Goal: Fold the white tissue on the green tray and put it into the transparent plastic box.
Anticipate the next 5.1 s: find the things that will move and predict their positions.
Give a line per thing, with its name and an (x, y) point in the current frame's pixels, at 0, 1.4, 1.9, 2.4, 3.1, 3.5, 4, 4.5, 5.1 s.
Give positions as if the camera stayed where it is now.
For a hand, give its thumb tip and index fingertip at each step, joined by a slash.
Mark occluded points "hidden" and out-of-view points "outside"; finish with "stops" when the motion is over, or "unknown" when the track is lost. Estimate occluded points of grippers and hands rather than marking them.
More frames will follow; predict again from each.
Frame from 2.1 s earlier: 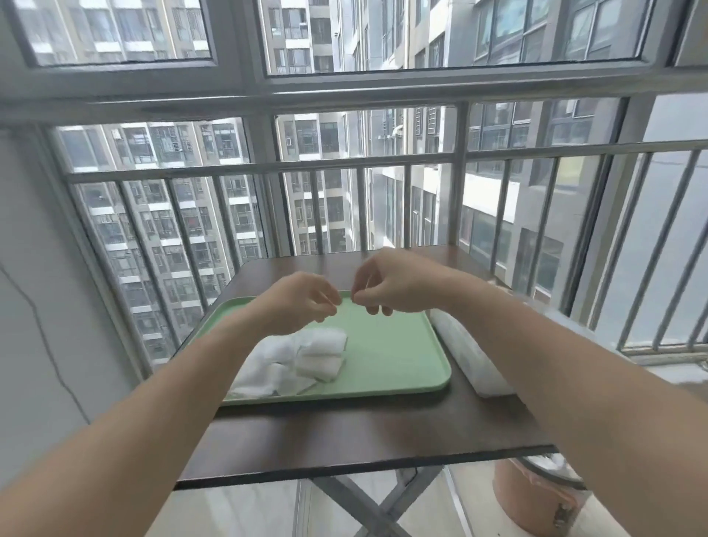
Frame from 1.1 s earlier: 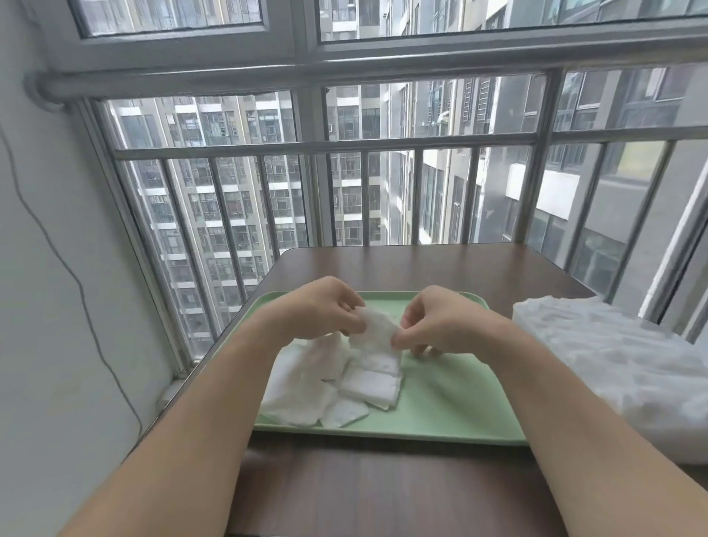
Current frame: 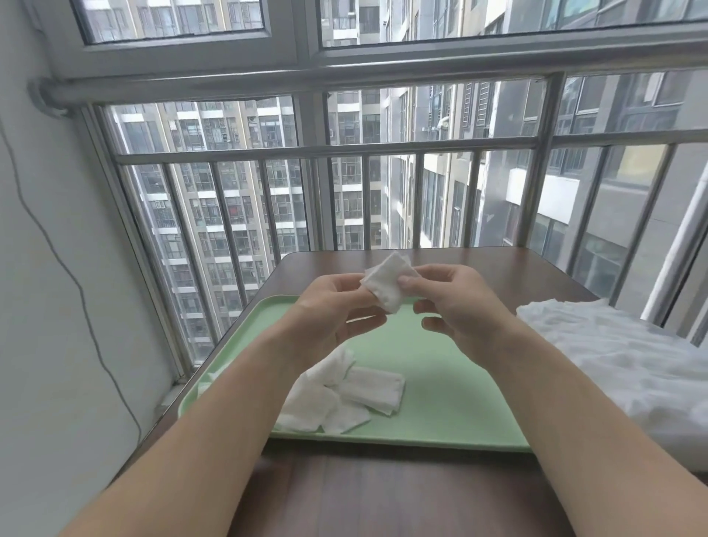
white tissue: (389, 281) (379, 310) (376, 297) (577, 265) outside outside outside (689, 390) outside
left hand: (384, 295)/(394, 289) (375, 322)/(370, 304) (383, 304)/(361, 291) (559, 281)/(513, 270) outside/(683, 322) (702, 432)/(659, 304) (673, 406)/(621, 313) (632, 381)/(627, 349) (676, 401)/(640, 340)
right hand: (397, 281)/(395, 280) (389, 305)/(389, 300) (387, 279)/(369, 287) (574, 254)/(562, 244) outside outside outside (700, 394)/(655, 388) (681, 405)/(670, 397)

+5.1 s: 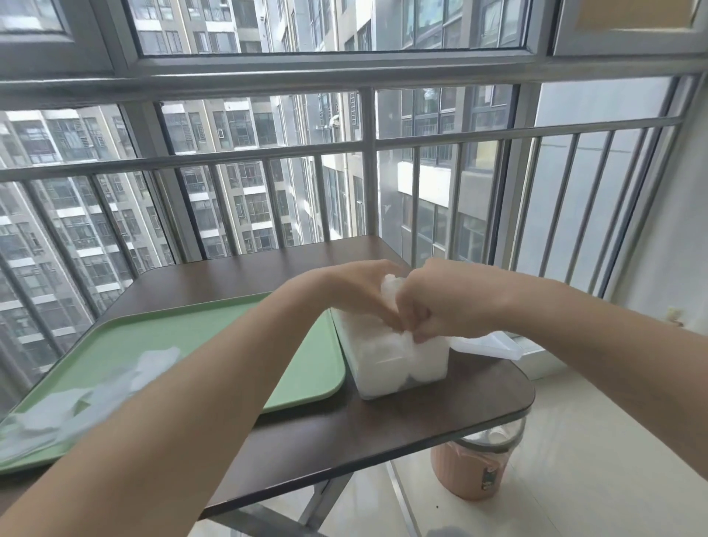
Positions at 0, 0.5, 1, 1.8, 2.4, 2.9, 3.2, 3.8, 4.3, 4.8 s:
white tissue: (154, 367) (154, 367) (154, 367) (182, 340) (175, 315) (168, 308) (187, 298) (210, 295) (185, 320) (170, 312)
left hand: (410, 337)/(407, 298) (273, 299)/(279, 285) (155, 363)/(163, 333) (163, 369)/(163, 348) (161, 321)/(152, 319) (175, 308)/(165, 313) (179, 322)/(161, 334) (176, 359)/(172, 349) (188, 333)/(182, 292) (186, 325)/(168, 264)
right hand: (410, 338)/(404, 335) (325, 299)/(322, 302) (168, 351)/(179, 341) (200, 314)/(201, 322) (201, 307)/(206, 306) (186, 301)/(177, 301) (189, 301)/(202, 289) (221, 297)/(216, 292) (191, 326)/(192, 314) (172, 286)/(172, 304)

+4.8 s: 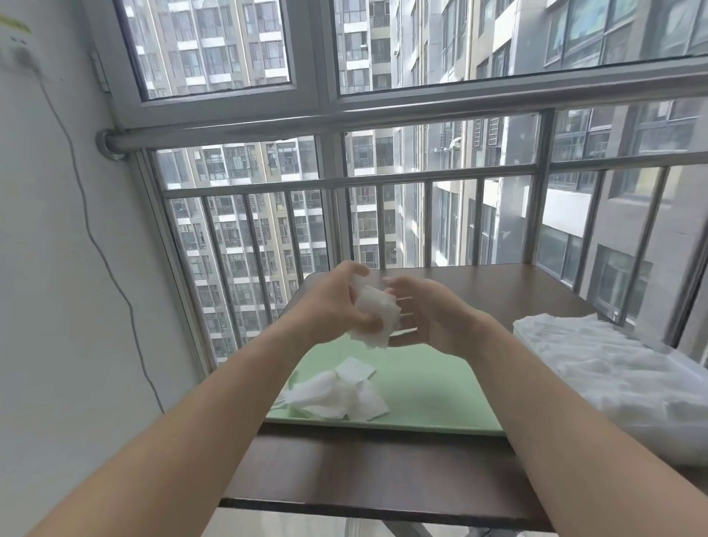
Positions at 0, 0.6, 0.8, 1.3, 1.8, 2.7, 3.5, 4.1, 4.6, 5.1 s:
white tissue: (376, 314) (560, 286) (636, 299) (633, 336) (633, 348) (608, 392) (617, 397) (619, 418) (614, 423) hidden
left hand: (388, 329)/(369, 271) (541, 327)/(517, 315) (666, 416)/(591, 320) (617, 418)/(603, 317) (602, 413)/(580, 328) (589, 397)/(574, 313) (584, 392)/(573, 313) (596, 410)/(570, 320) (579, 374)/(550, 307) (366, 342)/(378, 337)
right hand: (378, 291)/(372, 307) (565, 287)/(558, 271) (641, 308)/(623, 289) (645, 347)/(612, 335) (654, 354)/(642, 340) (624, 402)/(645, 407) (627, 390)/(622, 385) (618, 393)/(602, 392) (599, 393)/(591, 398) (410, 341)/(407, 348)

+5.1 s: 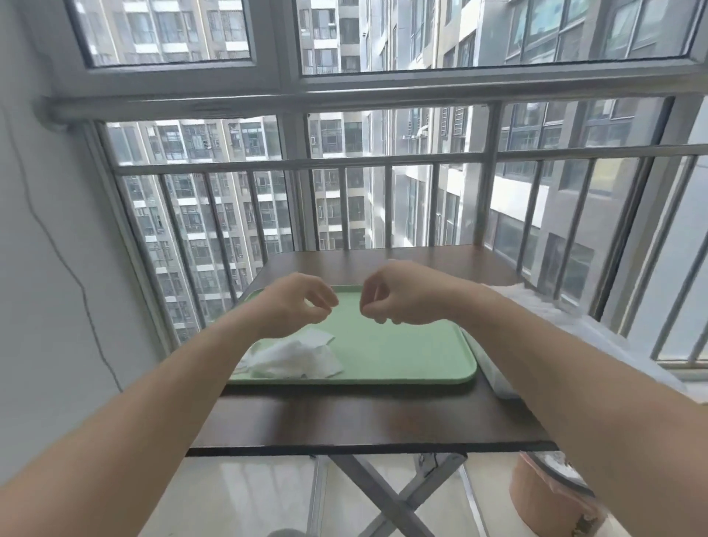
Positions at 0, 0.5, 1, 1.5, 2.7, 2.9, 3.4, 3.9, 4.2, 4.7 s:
white tissue: (301, 355) (301, 355) (307, 309) (319, 305) (316, 307) (324, 299) (326, 302) (322, 307) (313, 325) (312, 323)
left hand: (327, 311)/(339, 306) (317, 339)/(308, 324) (289, 312)/(293, 298) (281, 349)/(296, 316) (316, 302)/(301, 283) (293, 361)/(305, 335) (292, 359)/(303, 315) (298, 328)/(303, 297) (305, 334)/(314, 317) (312, 324)/(319, 311)
right hand: (366, 307)/(364, 313) (317, 332)/(315, 319) (315, 308)/(318, 313) (328, 303)/(327, 301) (320, 303)/(320, 303) (329, 296)/(328, 297) (331, 299)/(329, 297) (351, 286)/(348, 289) (326, 311)/(322, 310) (321, 310)/(317, 323)

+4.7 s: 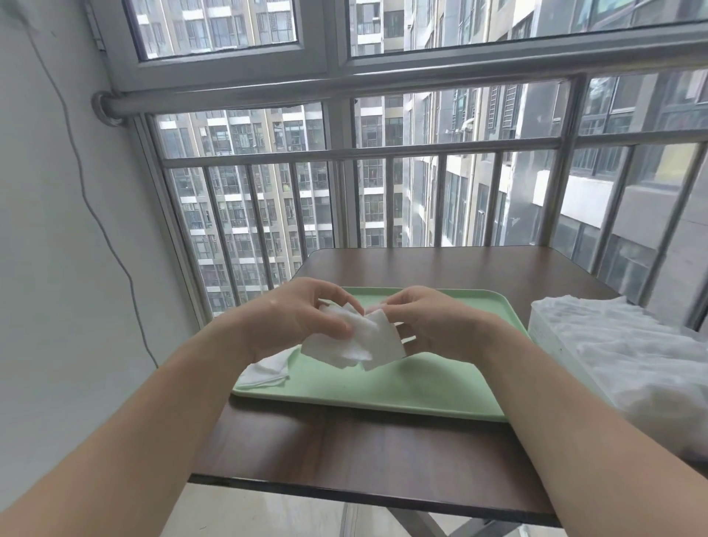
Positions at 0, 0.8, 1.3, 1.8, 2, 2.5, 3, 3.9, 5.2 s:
white tissue: (356, 337) (358, 313) (363, 310) (365, 310) (375, 323) (374, 336) (369, 331) (359, 307) (472, 306)
left hand: (355, 336)/(363, 320) (328, 318)/(332, 297) (357, 309)/(353, 291) (366, 307)/(368, 288) (373, 321)/(378, 291) (378, 329)/(385, 319) (375, 326)/(379, 318) (342, 301)/(329, 293) (471, 318)/(472, 285)
right hand: (365, 318)/(359, 332) (382, 313)/(370, 304) (377, 321)/(371, 314) (372, 312)/(363, 318) (379, 326)/(364, 330) (374, 327)/(366, 338) (376, 322)/(362, 329) (378, 297)/(369, 304) (467, 303)/(469, 287)

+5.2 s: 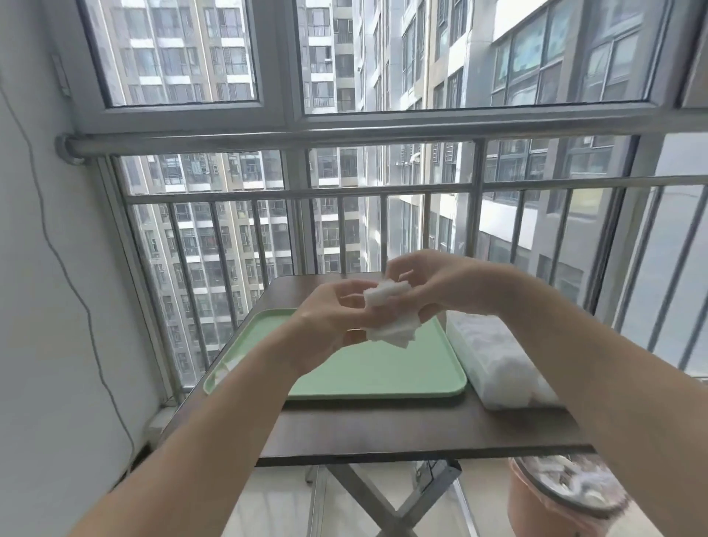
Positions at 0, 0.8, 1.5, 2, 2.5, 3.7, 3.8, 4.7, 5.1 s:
white tissue: (391, 312) (583, 322) (558, 328) (564, 351) (546, 370) hidden hidden hidden hidden
white tissue: (227, 371) (227, 371) (227, 371) (227, 371) (227, 371) (227, 371) (227, 371) (265, 351) (285, 318)
left hand: (389, 320)/(392, 298) (551, 361)/(537, 308) (559, 375)/(537, 327) (529, 355)/(511, 324) (537, 362)/(514, 319) (399, 312)/(392, 304) (348, 318)/(349, 310) (268, 359)/(283, 337) (284, 306)/(281, 306)
right hand: (386, 310)/(389, 300) (586, 334)/(566, 303) (556, 334)/(551, 319) (553, 360)/(542, 353) (542, 356)/(546, 372) (411, 302)/(406, 310) (369, 311)/(365, 318) (288, 353)/(275, 343) (298, 329)/(292, 328)

